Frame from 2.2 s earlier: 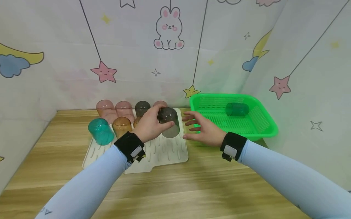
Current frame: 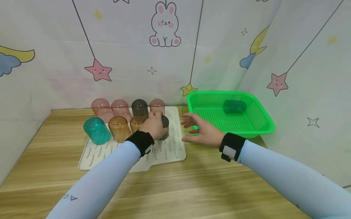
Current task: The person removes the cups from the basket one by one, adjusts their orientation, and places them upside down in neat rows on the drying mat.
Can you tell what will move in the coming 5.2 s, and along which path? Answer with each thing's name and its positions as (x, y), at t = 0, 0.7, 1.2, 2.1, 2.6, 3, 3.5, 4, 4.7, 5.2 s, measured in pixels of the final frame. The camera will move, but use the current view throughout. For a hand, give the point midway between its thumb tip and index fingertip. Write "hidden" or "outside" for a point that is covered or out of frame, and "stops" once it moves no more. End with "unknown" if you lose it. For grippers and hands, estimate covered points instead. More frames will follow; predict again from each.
left hand: (161, 120) (162, 118) (158, 116) (149, 130) (149, 131) (149, 133) (149, 136) (151, 139) (152, 141) (153, 141)
right hand: (179, 127) (178, 127) (179, 123) (202, 110) (218, 102) (226, 100) (230, 104) (229, 107) stops

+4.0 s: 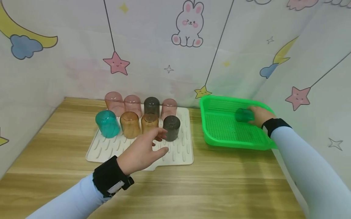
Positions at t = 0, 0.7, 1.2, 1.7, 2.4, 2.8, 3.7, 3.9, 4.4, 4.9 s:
teal translucent cup: (246, 116) (245, 116) (244, 116) (244, 121) (243, 121) (243, 119) (235, 112) (230, 113) (214, 122) (202, 130)
left hand: (164, 140) (165, 142) (166, 142) (165, 143) (167, 145) (168, 145) (167, 139) (167, 136) (170, 133) (173, 132)
right hand: (243, 115) (243, 117) (243, 117) (243, 120) (240, 121) (239, 119) (230, 112) (226, 113) (209, 122) (198, 129)

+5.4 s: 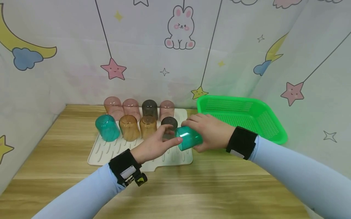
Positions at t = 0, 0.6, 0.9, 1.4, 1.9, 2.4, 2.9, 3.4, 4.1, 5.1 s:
teal translucent cup: (189, 137) (184, 141) (183, 141) (182, 137) (178, 136) (176, 137) (177, 136) (177, 134) (175, 137) (153, 137)
left hand: (174, 132) (175, 136) (173, 136) (167, 135) (164, 139) (166, 141) (168, 140) (169, 132) (177, 131) (153, 130)
right hand: (185, 137) (180, 141) (179, 140) (180, 133) (179, 130) (177, 129) (178, 132) (176, 132) (175, 134) (176, 131)

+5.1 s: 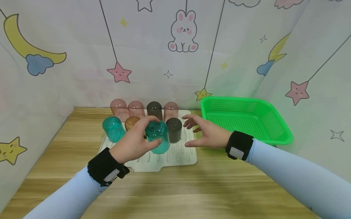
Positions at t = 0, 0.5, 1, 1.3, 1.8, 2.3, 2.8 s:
teal translucent cup: (157, 137) (143, 139) (130, 141) (124, 142) (120, 145) stops
left hand: (157, 130) (141, 131) (127, 133) (122, 134) (117, 137) stops

